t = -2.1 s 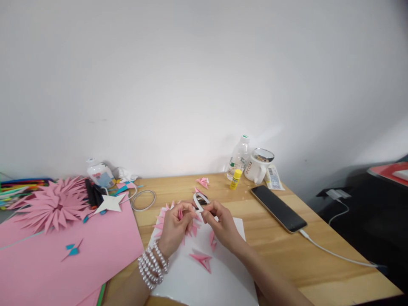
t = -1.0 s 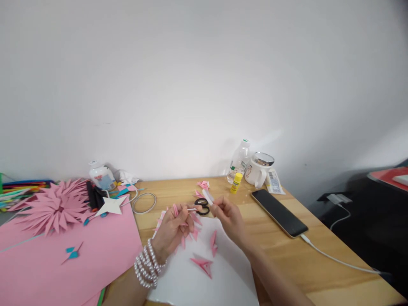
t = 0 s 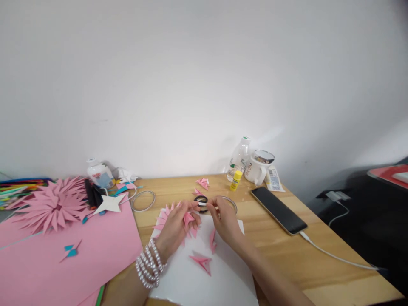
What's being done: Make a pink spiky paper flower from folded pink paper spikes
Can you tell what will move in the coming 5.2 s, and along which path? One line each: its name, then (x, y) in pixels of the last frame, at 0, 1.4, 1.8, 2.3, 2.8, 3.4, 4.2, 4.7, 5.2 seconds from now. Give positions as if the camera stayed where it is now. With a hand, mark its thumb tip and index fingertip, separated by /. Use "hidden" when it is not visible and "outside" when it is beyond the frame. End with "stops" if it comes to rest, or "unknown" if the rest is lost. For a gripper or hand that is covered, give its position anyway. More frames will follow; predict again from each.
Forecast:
short white tape strip: (202, 205) (199, 214) (199, 214) (201, 214) (201, 214) hidden hidden hidden hidden
folded pink paper spike: (188, 218) (200, 209) (201, 209) (202, 210) (202, 210) (199, 210) (200, 210) (203, 214) (198, 204)
left hand: (188, 201)/(197, 203) (194, 207)/(199, 218) (195, 208)/(202, 216) (200, 214)/(204, 208) (200, 214)/(202, 207) (199, 214)/(200, 207) (200, 215)/(200, 210) (203, 217)/(202, 210) (200, 213)/(197, 201)
right hand: (209, 204)/(209, 209) (203, 212)/(206, 221) (203, 213)/(205, 220) (203, 213)/(203, 221) (203, 213)/(201, 220) (202, 213)/(198, 217) (202, 214)/(202, 219) (205, 216)/(210, 218) (203, 214)/(202, 210)

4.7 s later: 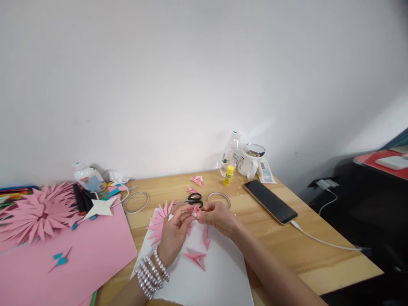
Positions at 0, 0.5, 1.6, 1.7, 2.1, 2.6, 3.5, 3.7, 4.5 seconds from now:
folded pink paper spike: (194, 212) (189, 203) (190, 208) (191, 207) (192, 206) (194, 210) stops
left hand: (194, 215)/(194, 208) (191, 211)/(189, 200) (192, 209)/(194, 211) (191, 209)/(194, 212) (194, 215)/(195, 204) (195, 216)/(198, 211) (194, 217)/(194, 208) stops
right hand: (196, 214)/(202, 215) (194, 212)/(194, 209) (192, 216)/(193, 216) (193, 215)/(193, 213) (196, 211)/(191, 212) (197, 212)/(195, 219) (196, 215)/(193, 221) stops

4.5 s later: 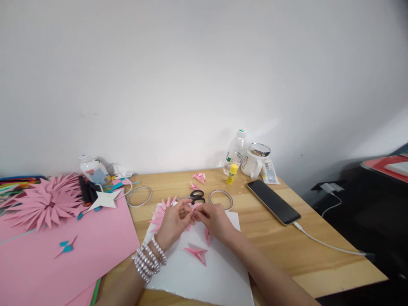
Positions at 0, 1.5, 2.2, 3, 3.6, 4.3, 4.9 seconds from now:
folded pink paper spike: (195, 207) (194, 205) (191, 206) (175, 194) stops
folded pink paper spike: hidden hidden hidden (186, 222) (186, 222) (186, 222) (192, 208)
left hand: (196, 212)/(195, 203) (195, 209)/(194, 201) (195, 208)/(196, 205) (177, 192)/(180, 192) stops
right hand: (197, 211)/(194, 217) (199, 207)/(197, 210) (198, 206)/(200, 211) (195, 212)/(195, 212) (198, 205)/(196, 204) (209, 196)/(212, 211) (190, 214)/(195, 218)

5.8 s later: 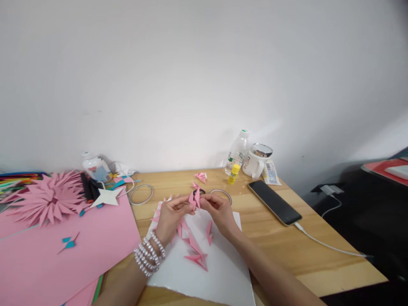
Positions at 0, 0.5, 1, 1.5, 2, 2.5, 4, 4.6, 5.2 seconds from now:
folded pink paper spike: (197, 198) (195, 198) (195, 200) (195, 200) (194, 201) (194, 202) (197, 204) (198, 205) (200, 206)
left hand: (195, 205)/(196, 197) (196, 205)/(196, 200) (195, 206)/(194, 201) (195, 203)/(197, 201) (195, 203)/(196, 206) (195, 204)/(195, 209) (197, 207)/(197, 205) (196, 206)/(195, 207) (199, 209)/(199, 209)
right hand: (200, 201)/(198, 201) (198, 206)/(195, 201) (197, 207)/(196, 201) (196, 207)/(197, 203) (196, 208)/(197, 203) (196, 210)/(195, 204) (196, 209)/(196, 208) (194, 209)/(197, 213) (192, 215)/(197, 204)

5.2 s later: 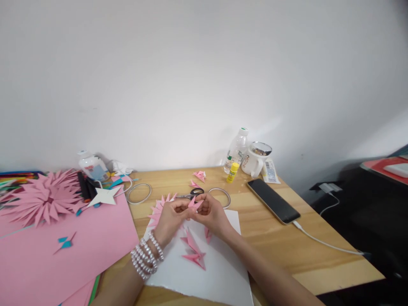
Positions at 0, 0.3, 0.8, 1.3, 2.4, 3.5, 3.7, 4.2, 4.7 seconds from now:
folded pink paper spike: (193, 204) (188, 201) (191, 206) (191, 206) (188, 207) (188, 216) stops
folded pink paper spike: (198, 205) (192, 203) (194, 205) (193, 206) (191, 207) hidden hidden (190, 214) (191, 214)
left hand: (197, 208)/(197, 208) (193, 201)/(194, 207) (195, 202)/(196, 210) (195, 202)/(196, 210) (192, 201)/(193, 211) (194, 206)/(191, 219) stops
right hand: (190, 214)/(195, 203) (196, 205)/(194, 205) (197, 209)/(192, 213) (197, 209)/(193, 214) (191, 213)/(188, 210) (191, 221)/(191, 219) (191, 220)/(189, 220) (191, 218)/(191, 218) (191, 217)/(191, 218)

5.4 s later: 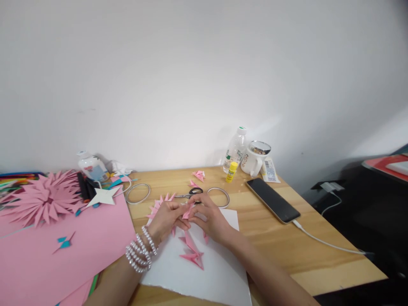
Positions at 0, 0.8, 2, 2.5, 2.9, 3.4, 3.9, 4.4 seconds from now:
folded pink paper spike: (187, 213) (186, 214) (185, 217) (186, 205) (178, 195) (179, 193) (185, 196) (189, 200)
folded pink paper spike: (189, 212) (189, 213) hidden (188, 203) (180, 194) (182, 194) (188, 198) (192, 201)
folded pink paper spike: (206, 235) (206, 235) (206, 235) (206, 235) (206, 235) (205, 231) (201, 198) (199, 201)
left hand: (193, 205)/(189, 217) (193, 205)/(191, 216) (194, 206)/(188, 217) (189, 202)/(188, 208) (179, 193)/(178, 198) (181, 192)/(181, 197) (189, 198)/(189, 200) (193, 202)/(194, 203)
right hand: (190, 217)/(190, 219) (190, 216)/(190, 217) (192, 212)/(189, 216) (198, 208)/(195, 210) (207, 196)/(207, 197) (206, 238)/(201, 232) (200, 200)/(199, 190) (200, 198)/(198, 200)

